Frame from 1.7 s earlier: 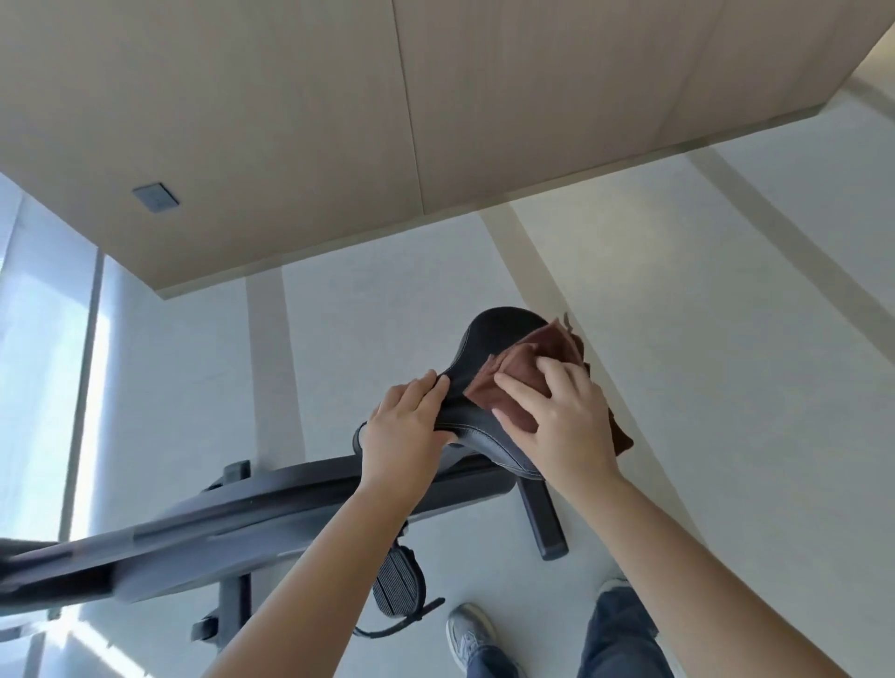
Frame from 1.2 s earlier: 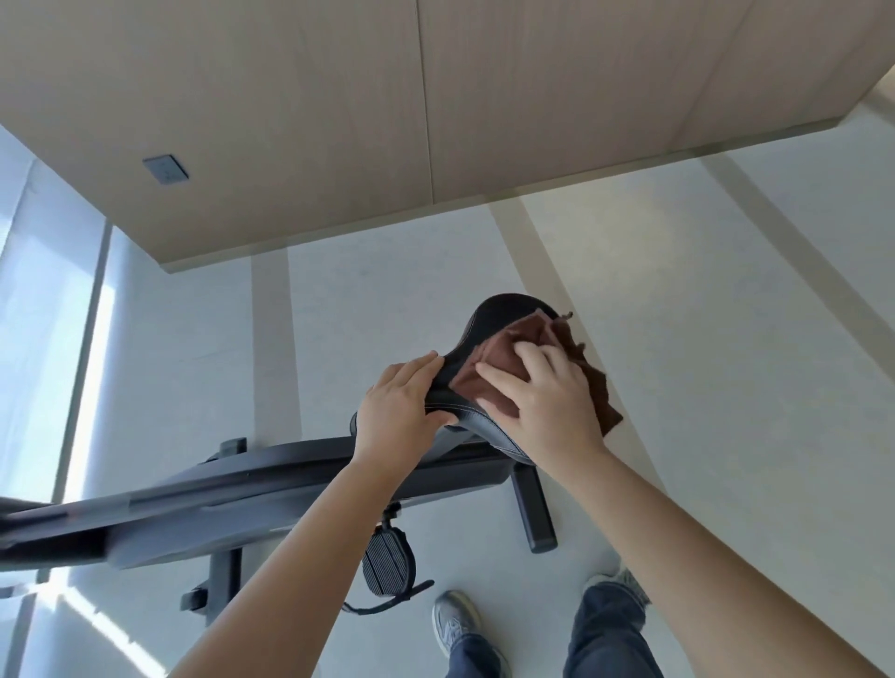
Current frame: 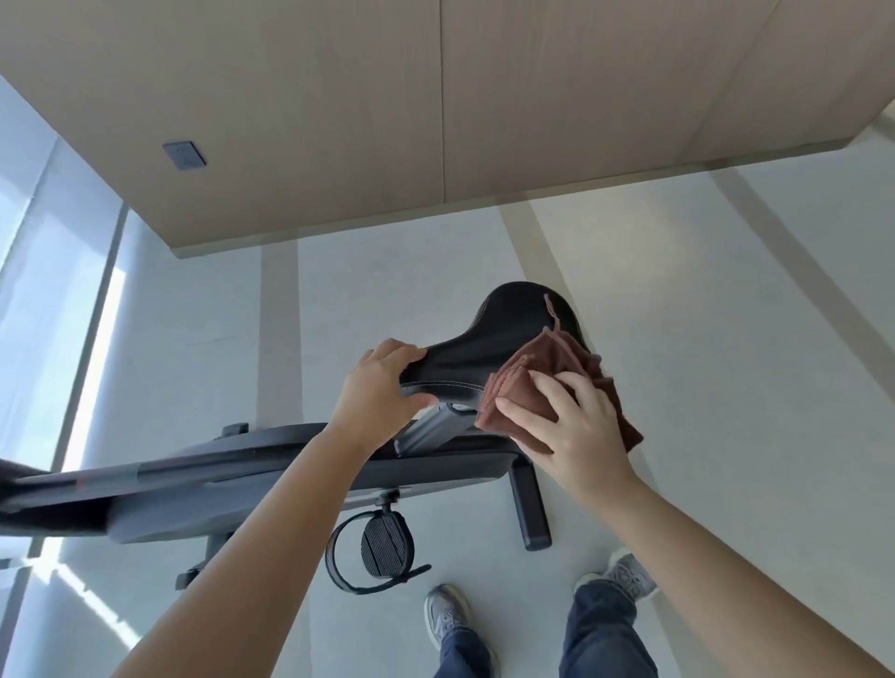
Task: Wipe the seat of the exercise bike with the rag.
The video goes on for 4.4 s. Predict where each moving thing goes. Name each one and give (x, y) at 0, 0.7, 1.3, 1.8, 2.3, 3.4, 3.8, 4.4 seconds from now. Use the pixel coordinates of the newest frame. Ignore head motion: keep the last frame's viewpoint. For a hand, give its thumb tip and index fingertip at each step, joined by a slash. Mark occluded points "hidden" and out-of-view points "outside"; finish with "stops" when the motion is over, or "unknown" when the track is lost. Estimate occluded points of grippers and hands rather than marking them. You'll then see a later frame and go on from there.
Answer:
brown rag: (552, 384) (561, 333) (566, 335) (581, 342) (591, 366) (452, 374) (487, 368) (521, 373)
left hand: (429, 395)/(422, 351) (467, 384)/(465, 331) (461, 384)/(461, 332) (461, 386)/(459, 334) (466, 382)/(463, 331) (325, 428)/(334, 401) (360, 460)/(363, 432) (411, 424)/(401, 389)
right hand: (516, 430)/(504, 401) (533, 320)/(534, 287) (548, 333)/(546, 298) (562, 331)/(561, 294) (590, 346)/(603, 320) (405, 413)/(392, 380) (447, 394)/(432, 350) (472, 402)/(459, 360)

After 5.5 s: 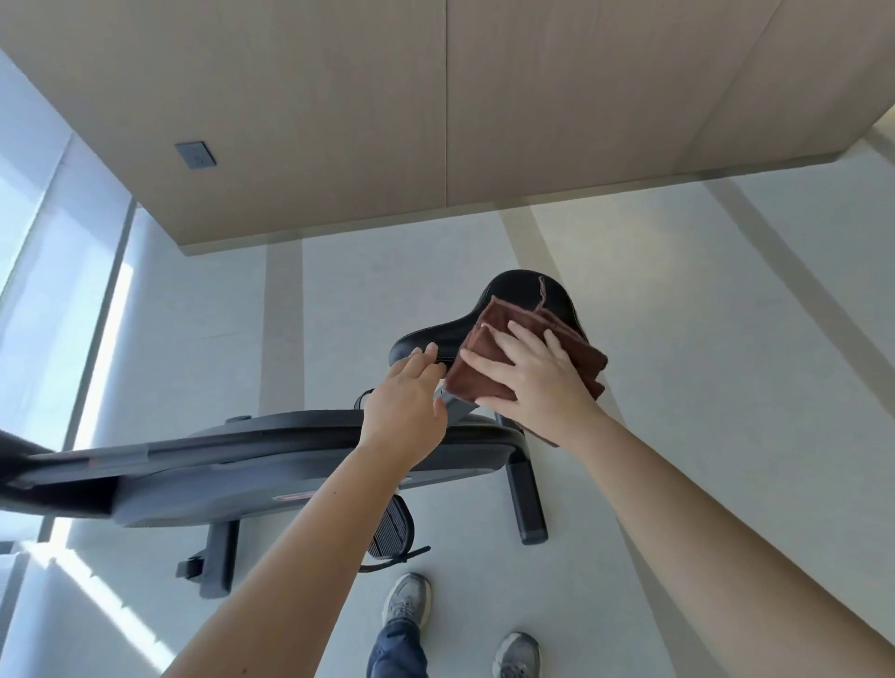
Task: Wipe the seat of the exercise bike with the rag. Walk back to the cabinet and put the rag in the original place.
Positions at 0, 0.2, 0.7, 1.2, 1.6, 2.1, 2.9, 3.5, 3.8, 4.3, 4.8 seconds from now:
brown rag: (524, 361) (525, 355) (527, 359) (671, 401) outside outside outside hidden hidden hidden hidden
left hand: (438, 391)/(444, 359) (436, 390)/(444, 354) (443, 381)/(445, 344) (579, 384)/(594, 343) outside outside outside unknown
right hand: (478, 396)/(464, 348) (483, 413)/(473, 355) (509, 385)/(506, 347) (662, 386)/(690, 340) outside outside outside unknown

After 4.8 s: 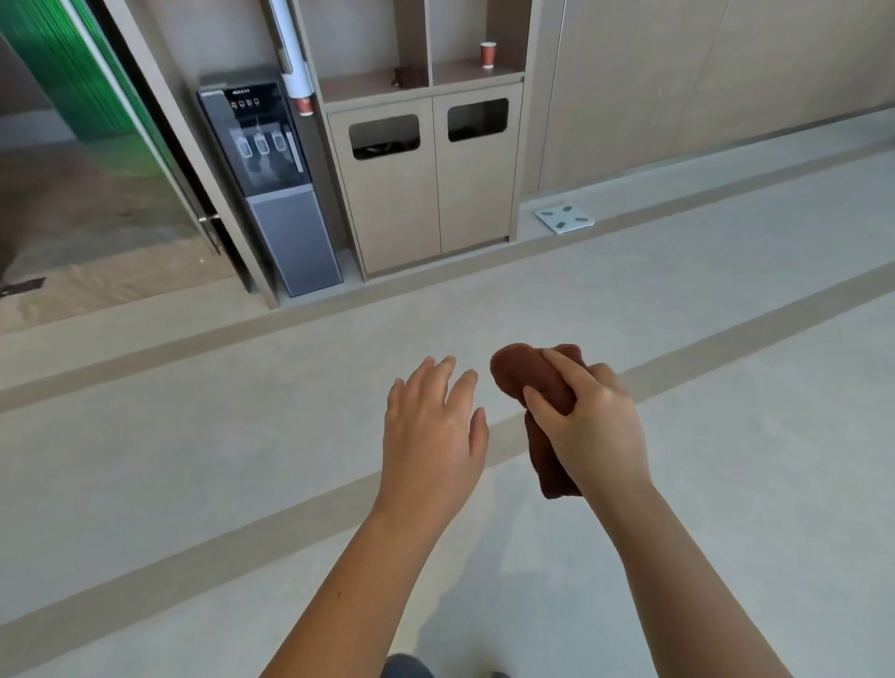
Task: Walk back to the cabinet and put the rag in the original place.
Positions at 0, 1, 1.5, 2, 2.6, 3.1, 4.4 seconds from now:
brown rag: (543, 403) (456, 132) (441, 76) (358, 62) (264, 8) outside outside
left hand: (478, 407)/(467, 372) (422, 136)/(417, 126) (412, 78)/(406, 69) (333, 63)/(326, 55) (242, 11)/outside outside outside
right hand: (530, 385)/(538, 343) (451, 123)/(453, 110) (435, 68)/(436, 58) (350, 55)/(350, 45) outside outside outside

